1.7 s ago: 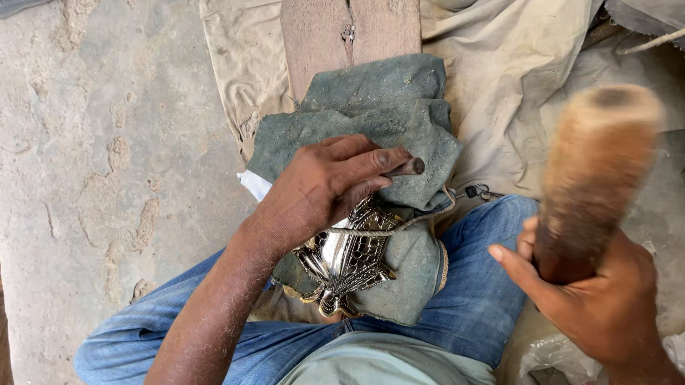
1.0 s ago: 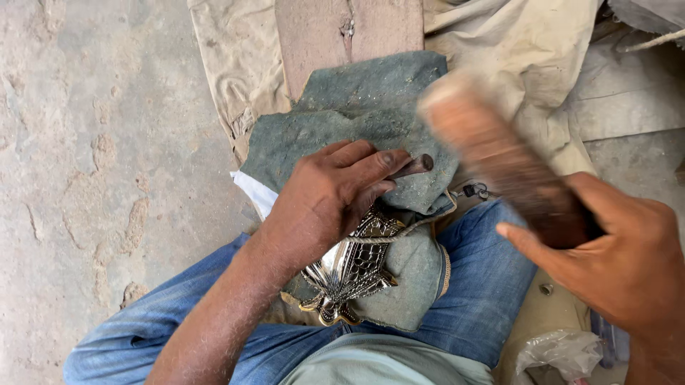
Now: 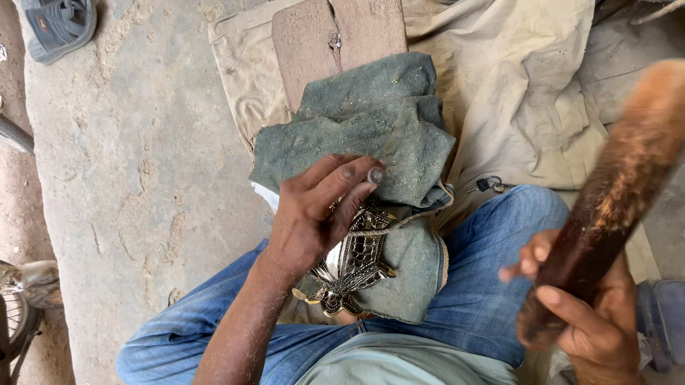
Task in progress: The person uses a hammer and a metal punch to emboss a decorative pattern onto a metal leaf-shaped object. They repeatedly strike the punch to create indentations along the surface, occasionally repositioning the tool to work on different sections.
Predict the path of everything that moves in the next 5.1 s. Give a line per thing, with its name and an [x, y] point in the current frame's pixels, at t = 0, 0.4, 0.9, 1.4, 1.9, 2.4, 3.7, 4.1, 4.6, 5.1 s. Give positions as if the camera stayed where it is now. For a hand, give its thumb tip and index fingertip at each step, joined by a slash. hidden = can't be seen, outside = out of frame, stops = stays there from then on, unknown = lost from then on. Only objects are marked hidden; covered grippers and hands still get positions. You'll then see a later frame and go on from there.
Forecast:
wooden mallet stick: [605, 209] [528, 209] [478, 211] [488, 220] [460, 216] [457, 209] [450, 202] [517, 179] [506, 170] [452, 187]
left hand: [371, 190]/[373, 168] [368, 193]/[382, 163] [368, 193]/[374, 160] [362, 196]/[375, 165] [364, 195]/[373, 163] [365, 193]/[371, 164] [358, 189]/[363, 158] [362, 189]/[365, 158] [363, 188]/[365, 152] [364, 183]/[361, 152]
right hand: [525, 284]/[543, 239] [504, 276]/[535, 243] [503, 259]/[523, 219] [496, 257]/[518, 227] [498, 251]/[523, 230] [501, 243]/[525, 221] [496, 239]/[523, 215] [493, 235]/[522, 215] [497, 227]/[527, 206] [495, 222]/[523, 206]

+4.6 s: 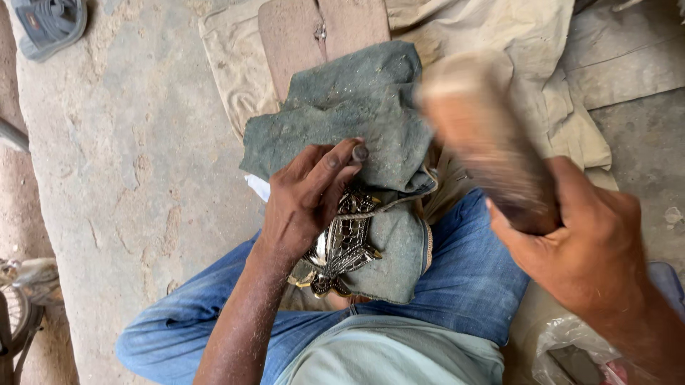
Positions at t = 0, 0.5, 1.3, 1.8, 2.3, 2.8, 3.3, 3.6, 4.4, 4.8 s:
wooden mallet stick: [495, 152] [443, 171] [431, 148] [432, 149] [417, 166] [412, 159] [395, 154] [387, 143] [496, 114] [459, 144]
metal punch: [356, 157] [348, 159] [344, 155] [347, 159] [335, 169] [334, 170] [334, 169] [340, 164] [354, 157] [352, 157]
left hand: [354, 176]/[353, 140] [355, 171]/[349, 140] [350, 164]/[340, 140] [350, 171]/[344, 144] [347, 174]/[337, 151] [347, 174]/[336, 151] [350, 173]/[342, 148] [354, 174]/[345, 145] [355, 178]/[350, 141] [354, 178]/[353, 144]
right hand: [488, 209]/[517, 186] [487, 205]/[513, 187] [481, 193]/[509, 173] [486, 199]/[510, 180] [483, 201]/[507, 182] [467, 195]/[494, 175] [463, 191]/[482, 167] [450, 178]/[469, 155] [487, 204]/[508, 170] [503, 206]/[532, 182]

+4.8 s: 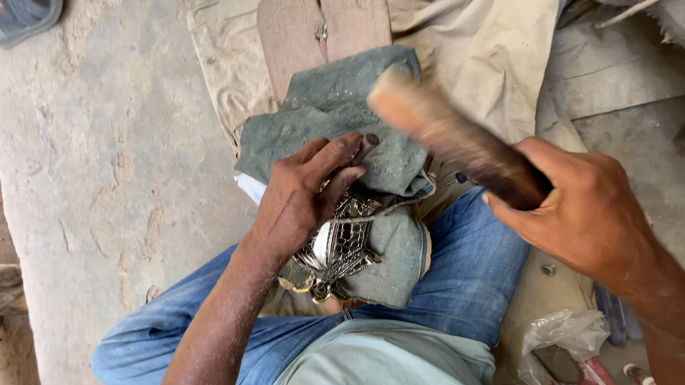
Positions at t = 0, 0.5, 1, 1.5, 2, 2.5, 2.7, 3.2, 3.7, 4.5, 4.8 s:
wooden mallet stick: [462, 141] [476, 116] [431, 124] [508, 164] hidden hidden hidden hidden hidden hidden hidden
metal punch: [363, 148] [364, 144] [357, 148] [246, 186] [293, 261] [305, 281] [310, 289] [323, 312] [325, 320] [329, 335] [285, 250]
engraved black and brass leaf-shaped piece: [340, 234] [340, 234] [340, 234] [340, 234] [340, 234] [338, 207] [340, 210] [331, 210] [379, 229] [357, 216] [357, 216]
left hand: [363, 169]/[365, 134] [363, 170]/[360, 132] [358, 171]/[354, 140] [277, 200]/[249, 182] [302, 273]/[295, 262] [329, 272]/[326, 251] [329, 270]/[325, 253] [324, 294]/[316, 266] [358, 314]/[363, 297] [329, 317]/[335, 291] [280, 264]/[283, 243]
right hand: [502, 202]/[530, 180] [498, 191]/[522, 171] [471, 173]/[491, 153] [475, 205]/[499, 172] [468, 198]/[467, 180] [358, 121]/[362, 109] [360, 119]/[370, 113] [379, 120]/[375, 115] [412, 131]/[423, 129] [499, 190]/[498, 179] [476, 197]/[483, 181]

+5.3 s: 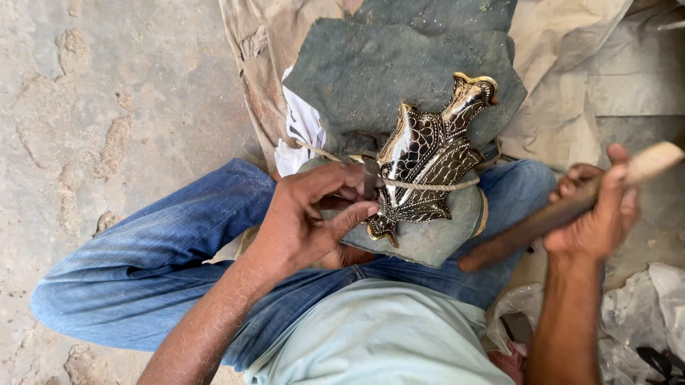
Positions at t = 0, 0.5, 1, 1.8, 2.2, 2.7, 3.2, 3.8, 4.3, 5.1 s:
wooden mallet stick: [567, 210] [513, 231] [540, 232] [599, 210] outside [618, 67] [662, 49] [603, 97] [675, 54] [644, 92]
metal punch: [369, 182] [402, 172] [391, 146] [423, 95] [482, 74] [493, 76] [494, 76] [493, 79] stops
left hand: [371, 213]/[370, 181] [397, 206]/[409, 167] [393, 178]/[390, 138] [429, 132]/[430, 102] [473, 112]/[491, 55] [476, 111]/[499, 49] [476, 110]/[497, 53] [477, 112]/[495, 60] stops
right hand: [610, 183]/[606, 166] [484, 244]/[497, 225] [495, 273]/[503, 237] [531, 268]/[554, 210] [598, 220]/[627, 189] [661, 133]/[668, 89] [645, 129]/[643, 81] [648, 155]/[647, 108] [640, 128]/[647, 80] [645, 141]/[660, 116]

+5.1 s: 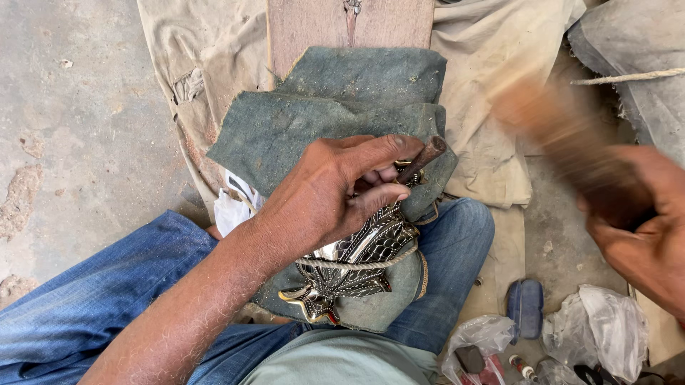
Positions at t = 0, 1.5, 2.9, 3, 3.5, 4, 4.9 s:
wooden mallet stick: [576, 155] [625, 138] [504, 79] [530, 11] [567, 118] [451, 244] [497, 230]
metal punch: [420, 161] [417, 169] [362, 133] [356, 136] [299, 128] [427, 179] [435, 201]
left hand: [405, 194]/[421, 144] [403, 198]/[423, 145] [376, 170]/[362, 137] [374, 171]/[360, 140] [326, 151]/[303, 129] [419, 207]/[435, 168] [423, 203]/[448, 177]
right hand: [578, 201]/[589, 182] [596, 209]/[596, 173] [572, 74]/[519, 38] [571, 81]/[516, 39] [540, 189]/[564, 148] [430, 271]/[440, 243] [503, 281]/[534, 247]

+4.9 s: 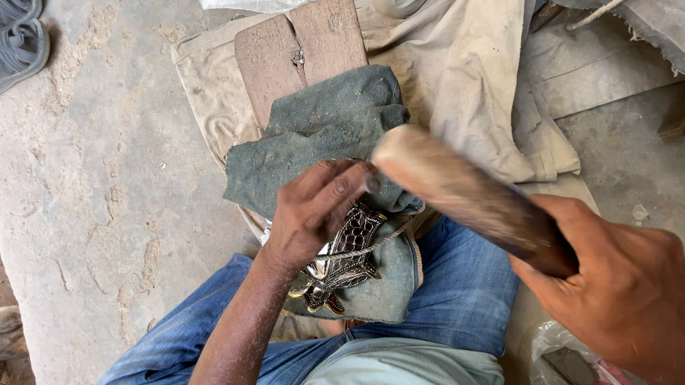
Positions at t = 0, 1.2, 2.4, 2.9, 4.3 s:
wooden mallet stick: [479, 201] [461, 208] [467, 186] [497, 182] [460, 187]
metal punch: [368, 186] [361, 183] [360, 182] [360, 177] [351, 173]
left hand: [363, 191]/[365, 163] [362, 191]/[365, 162] [360, 189]/[360, 161] [357, 187]/[358, 158] [356, 185]/[351, 155]
right hand: [505, 255]/[529, 209] [495, 253]/[516, 212] [499, 228]/[526, 205] [500, 226]/[526, 195] [506, 230]/[527, 199]

